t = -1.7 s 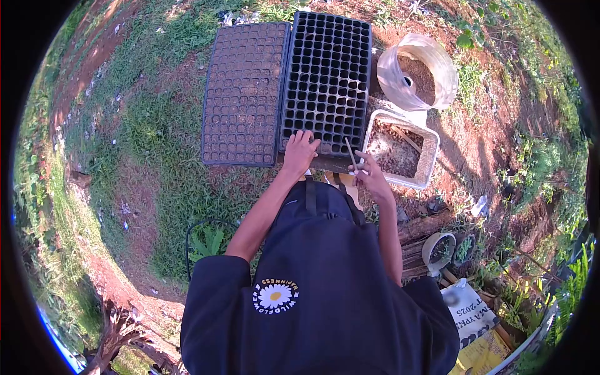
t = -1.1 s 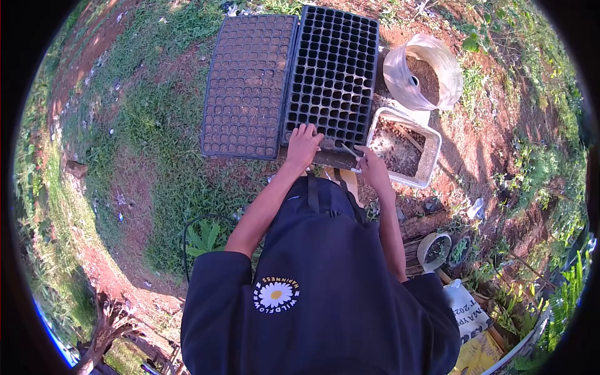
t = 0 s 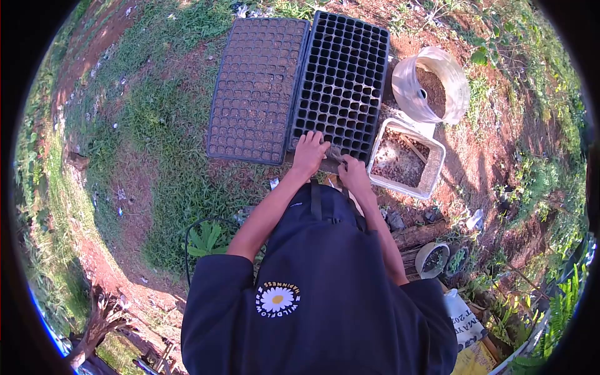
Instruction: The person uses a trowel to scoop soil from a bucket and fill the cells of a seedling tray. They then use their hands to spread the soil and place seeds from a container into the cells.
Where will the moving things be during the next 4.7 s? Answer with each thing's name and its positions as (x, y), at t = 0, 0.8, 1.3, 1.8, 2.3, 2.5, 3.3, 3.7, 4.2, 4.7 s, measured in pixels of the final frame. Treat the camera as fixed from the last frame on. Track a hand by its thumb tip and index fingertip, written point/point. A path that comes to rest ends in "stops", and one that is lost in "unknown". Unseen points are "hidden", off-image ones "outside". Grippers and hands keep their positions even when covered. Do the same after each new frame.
thin wooden stick: (337, 158) (337, 158) (336, 158) (342, 155) (395, 159) (398, 156) (400, 163) stops
right hand: (343, 165)/(342, 159) (340, 161)/(338, 156) (339, 161)/(341, 156) (344, 160)/(347, 153) (395, 169)/(399, 162) (399, 160)/(404, 154) (398, 146)/(400, 146) (350, 153)/(352, 147) (340, 155)/(342, 151) (336, 157)/(337, 153)

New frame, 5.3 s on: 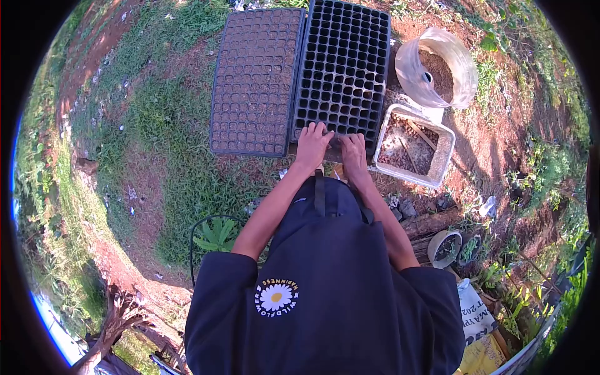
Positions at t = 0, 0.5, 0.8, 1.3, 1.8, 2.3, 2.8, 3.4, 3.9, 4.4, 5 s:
right hand: (342, 143)/(341, 137) (340, 143)/(340, 137) (341, 143)/(342, 138) (350, 147)/(348, 137) (341, 160)/(336, 143) (338, 156)/(336, 138) (340, 161)/(343, 141) (335, 156)/(343, 134) unknown

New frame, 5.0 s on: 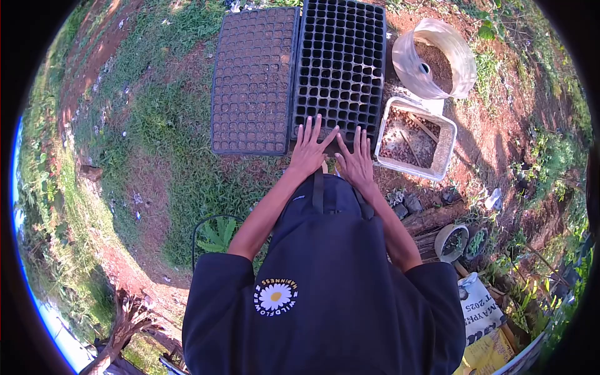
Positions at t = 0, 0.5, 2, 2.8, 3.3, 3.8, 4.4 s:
metal trowel with dark handle: (424, 68) (424, 68) (453, 65) (433, 80) (448, 56) (421, 67) (424, 55)
left hand: (326, 154)/(340, 127) (326, 157)/(340, 129) (423, 82)/(416, 62) (423, 96)/(416, 79) (423, 92)/(414, 76) stops
right hand: (338, 154)/(340, 133) (416, 136)/(426, 123) (465, 73)/(463, 71) (446, 85)/(446, 79) (453, 65)/(458, 61) (436, 78)/(434, 72) (438, 71)/(438, 74)

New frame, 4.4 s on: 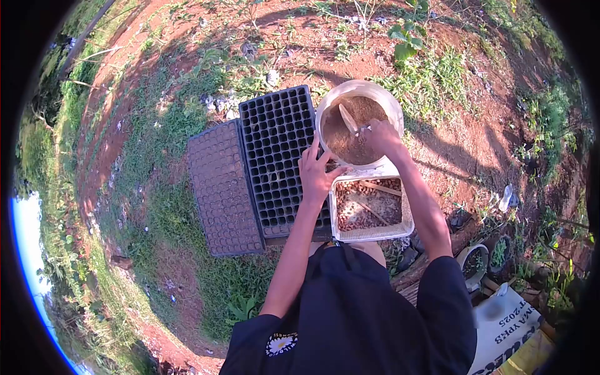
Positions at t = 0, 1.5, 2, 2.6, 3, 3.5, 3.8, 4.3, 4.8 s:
metal trowel with dark handle: (351, 122) (371, 124) (371, 139) (359, 142) (363, 123) (367, 136) (365, 141) (357, 136) (367, 123)
left hand: (349, 169)/(335, 160) (348, 171)/(335, 160) (348, 172)/(335, 162) (346, 172)/(335, 151) (303, 195)/(291, 179) (291, 213)/(280, 200) (284, 209)/(271, 196) (280, 210)/(267, 197) (274, 215)/(261, 203)
right hand: (369, 131)/(372, 133) (391, 115)/(383, 107) (390, 128)/(379, 124) (384, 130)/(375, 122) (384, 121)/(375, 111) (380, 133)/(379, 133) (384, 131)/(379, 129) (383, 134)/(374, 126) (399, 132)/(397, 121)

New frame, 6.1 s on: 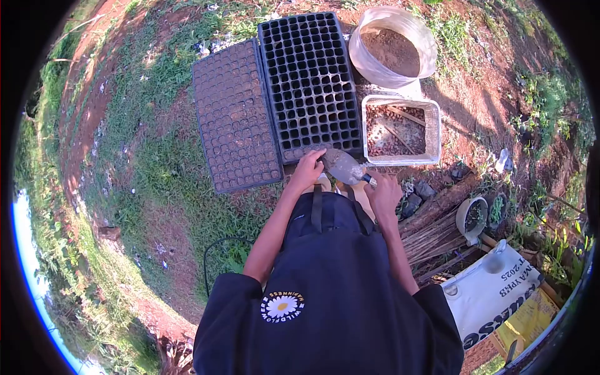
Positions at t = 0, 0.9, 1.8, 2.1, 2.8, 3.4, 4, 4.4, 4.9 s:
metal trowel with dark handle: (346, 169) (346, 167) (374, 119) (390, 89) (330, 166) (331, 165) (357, 143) (351, 147) (347, 148)
left hand: (321, 163)/(324, 149) (319, 161)/(324, 149) (300, 150)/(305, 136) (298, 156)/(303, 143) (302, 161)/(301, 143) (302, 160)/(304, 146) stops
right hand: (369, 187)/(371, 172) (368, 186)/(371, 172) (404, 145)/(408, 129) (407, 113)/(414, 105) (350, 178)/(357, 169) (353, 179)/(361, 169) (354, 169)/(364, 169) (353, 173)/(358, 174) (356, 178)/(363, 172)

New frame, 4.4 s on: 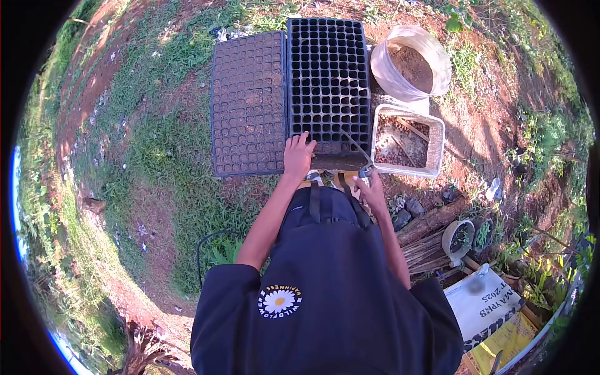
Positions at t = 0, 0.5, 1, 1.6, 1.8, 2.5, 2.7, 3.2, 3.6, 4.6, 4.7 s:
metal trowel with dark handle: (359, 150) (355, 150) (355, 149) (356, 148) (364, 140) (424, 73) (420, 71) (420, 75) (420, 71) (408, 64) (408, 68)
left hand: (311, 156)/(314, 143) (311, 154)/(314, 143) (311, 154)/(314, 142) (311, 155)/(314, 143) (311, 154)/(314, 143) (319, 141)/(318, 126) (352, 98)/(348, 80) (402, 87)/(395, 74) (403, 88)/(394, 75) (404, 87)/(395, 73) (406, 72)/(394, 57)
right hand: (358, 175)/(361, 177) (360, 180)/(367, 175) (359, 177)/(365, 171) (363, 176)/(368, 171) (368, 171)/(371, 168) (432, 97)/(442, 97) (435, 81)/(440, 77) (435, 76)/(434, 77) (432, 73)/(431, 75) (410, 79)/(419, 74) (412, 82)/(422, 75)

